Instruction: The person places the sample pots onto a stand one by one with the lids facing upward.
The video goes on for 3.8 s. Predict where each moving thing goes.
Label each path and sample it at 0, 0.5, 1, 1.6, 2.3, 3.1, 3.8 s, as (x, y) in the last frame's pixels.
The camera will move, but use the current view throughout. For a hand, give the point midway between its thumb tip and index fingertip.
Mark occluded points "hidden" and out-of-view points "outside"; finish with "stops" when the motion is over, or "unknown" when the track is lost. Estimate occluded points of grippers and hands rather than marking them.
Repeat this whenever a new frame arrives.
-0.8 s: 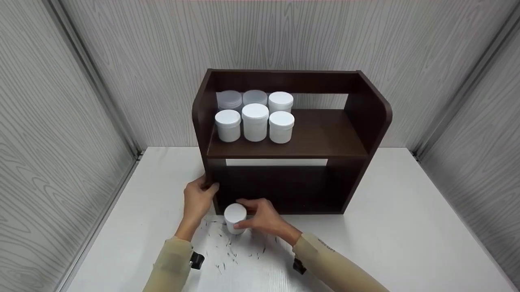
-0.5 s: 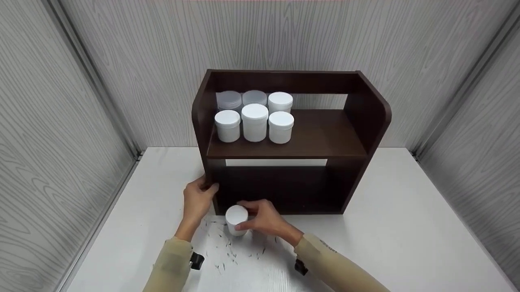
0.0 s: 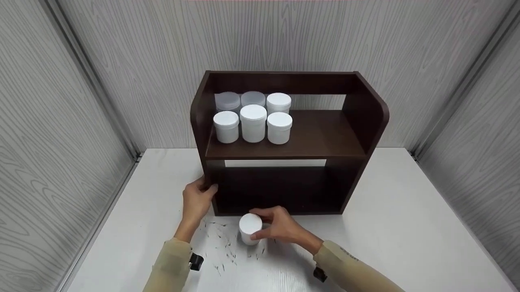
white lidded sample pot: (250, 229) (256, 232) (278, 235) (300, 240) (300, 241) (309, 233) (317, 214)
right hand: (247, 219) (254, 223) (275, 227) (299, 231) (299, 232) (306, 224) (316, 204)

